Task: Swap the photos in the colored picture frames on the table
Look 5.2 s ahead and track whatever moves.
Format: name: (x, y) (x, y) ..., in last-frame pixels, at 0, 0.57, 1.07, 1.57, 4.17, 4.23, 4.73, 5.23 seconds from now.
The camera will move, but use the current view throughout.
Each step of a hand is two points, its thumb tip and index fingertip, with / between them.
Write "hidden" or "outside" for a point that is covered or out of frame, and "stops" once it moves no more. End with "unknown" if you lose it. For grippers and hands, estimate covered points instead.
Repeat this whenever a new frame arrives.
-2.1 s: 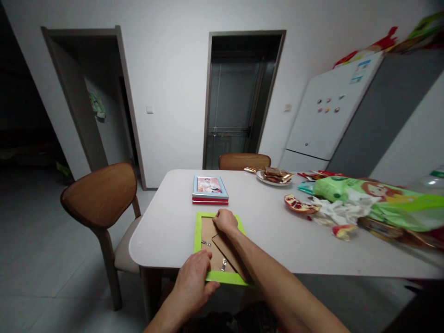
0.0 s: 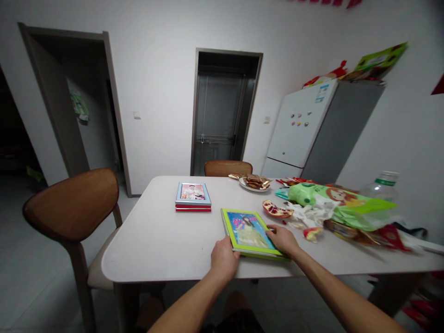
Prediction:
light blue picture frame: (193, 192) (193, 192) (193, 192) (193, 192) (188, 184) (180, 181) (185, 229) (198, 244)
brown backing board of the blue frame: hidden hidden hidden hidden hidden (183, 182) (184, 228) (196, 241)
large pomegranate piece: (277, 210) (277, 210) (277, 210) (293, 206) (294, 211) stops
left hand: (237, 254)/(235, 244) (193, 234)/(190, 224) (189, 229)/(189, 225) (192, 227)/(192, 227) (180, 191)/(182, 186) (172, 189)/(173, 185) (164, 241)/(158, 229) (175, 270)/(173, 252)
right hand: (267, 231)/(266, 227) (202, 210)/(202, 206) (241, 203)/(243, 200) (282, 217)/(284, 220) (202, 231)/(201, 237) (196, 232)/(195, 237) (202, 229)/(199, 225) (211, 237)/(209, 238)

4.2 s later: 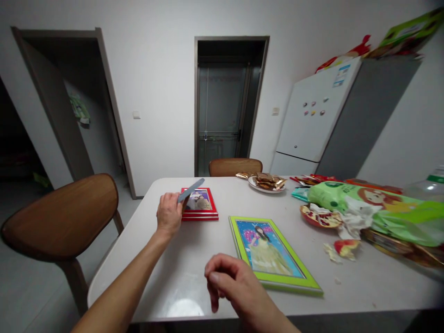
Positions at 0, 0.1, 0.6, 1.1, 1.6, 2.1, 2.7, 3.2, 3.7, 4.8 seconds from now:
light blue picture frame: (189, 191) (180, 187) (187, 250) (204, 264) (202, 265) (201, 268) (200, 267) (197, 268) stops
brown backing board of the blue frame: hidden (182, 191) (179, 265) (199, 273) (197, 272) (196, 275) (195, 274) (190, 277) (189, 276) (188, 274)
left hand: (179, 202)/(181, 195) (169, 201)/(170, 195) (156, 278)/(152, 257) (174, 312)/(172, 283) (173, 307)/(170, 281) (180, 315)/(172, 284) (192, 327)/(185, 308) (192, 327)/(182, 310) (192, 327)/(183, 312) (184, 327)/(172, 317)
right hand: (207, 273)/(206, 278) (198, 268)/(198, 272) (207, 258)/(203, 249) (220, 260)/(217, 259) (220, 265)/(217, 256) (222, 261)/(217, 255) (217, 255)/(213, 256) (203, 301)/(194, 301) (189, 287)/(185, 283) (186, 246)/(186, 248)

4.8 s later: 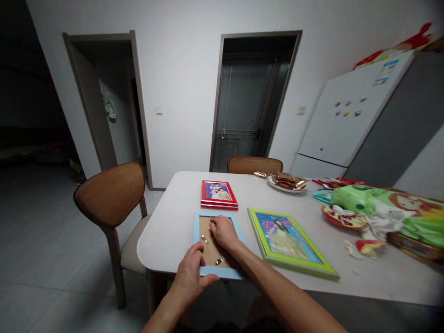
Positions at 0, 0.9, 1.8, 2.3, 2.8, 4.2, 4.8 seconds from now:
light blue picture frame: (219, 243) (220, 244) (221, 242) (223, 244) (227, 239) (225, 250) (225, 250)
brown backing board of the blue frame: (216, 243) (220, 243) (172, 239) stops
pink portrait photo with beige back: hidden hidden (222, 241) (222, 241) (225, 236) (211, 232) (213, 227)
left hand: (215, 278)/(206, 269) (215, 279)/(209, 267) (157, 238)/(155, 230) (158, 237)/(157, 227) (238, 264)/(237, 239) (201, 247)/(197, 232) (205, 228)/(206, 223)
right hand: (212, 224)/(211, 227) (223, 248)/(223, 245) (242, 244)/(240, 238) (244, 242)/(243, 230) (243, 235)/(247, 216) (223, 234)/(225, 218) (227, 230)/(222, 223)

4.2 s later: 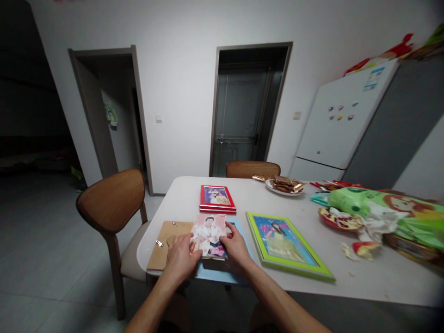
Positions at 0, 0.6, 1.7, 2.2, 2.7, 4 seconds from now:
brown backing board of the blue frame: (171, 241) (171, 241) (171, 241) (173, 245) (172, 239) (224, 245)
pink portrait photo with beige back: (210, 236) (210, 230) (221, 247) (222, 244) (225, 246) hidden
left hand: (200, 250)/(196, 235) (203, 231)/(204, 227) (223, 276)/(221, 263) (175, 278)/(174, 250) (171, 260)/(168, 239) (222, 283)/(220, 269)
right hand: (221, 238)/(224, 221) (225, 233)/(220, 227) (233, 241)/(236, 239) (210, 245)/(209, 238) (188, 262)/(181, 245) (238, 248)/(233, 245)

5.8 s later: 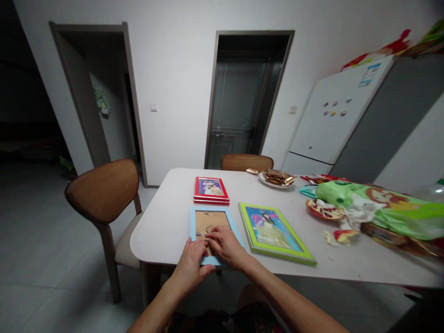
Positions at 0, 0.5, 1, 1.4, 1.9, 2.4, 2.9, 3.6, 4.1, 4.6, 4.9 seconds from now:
light blue picture frame: (213, 234) (212, 234) (212, 234) (212, 239) (210, 237) (215, 236) (236, 209) (278, 223) stops
brown backing board of the blue frame: (212, 229) (212, 229) (212, 228) (212, 239) (210, 238) (215, 237) hidden hidden hidden hidden hidden
pink portrait photo with beige back: hidden hidden hidden hidden hidden hidden (238, 207) (278, 222) stops
red picture frame: (211, 188) (211, 188) (211, 188) (211, 188) (211, 188) (211, 188) (211, 188) (211, 188) (211, 188) (211, 194) (217, 196)
left hand: (212, 268)/(210, 259) (212, 269)/(209, 260) (212, 269)/(209, 260) (210, 277)/(210, 260) (209, 275)/(210, 254) (206, 271)/(213, 256) (237, 219)/(227, 210) (255, 243)/(253, 229) (211, 223)/(207, 213) (202, 212)/(198, 211) (203, 213)/(196, 211)
right hand: (210, 239)/(205, 238) (201, 234)/(198, 236) unknown

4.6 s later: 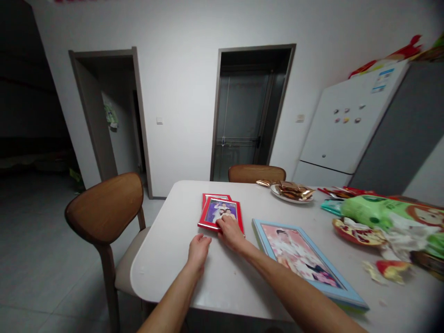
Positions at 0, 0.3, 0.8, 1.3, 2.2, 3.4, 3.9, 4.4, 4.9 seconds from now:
red picture frame: (222, 215) (231, 222) (243, 236) (254, 262) (230, 273) (226, 271) (226, 272) (228, 274) (228, 276)
left hand: (212, 235)/(208, 234) (213, 238)/(206, 235) (232, 251)/(222, 234) (244, 288)/(253, 264) (248, 315)/(258, 301) (227, 314)/(220, 299) (226, 316)/(221, 279) (229, 326)/(222, 299) (228, 323)/(223, 290)
right hand: (221, 231)/(218, 226) (230, 242)/(226, 231) (236, 263)/(238, 241) (272, 257)/(266, 236) (265, 278)/(255, 272) (228, 286)/(224, 288) (208, 255)/(206, 255) (219, 243)/(216, 242) (230, 275)/(228, 265)

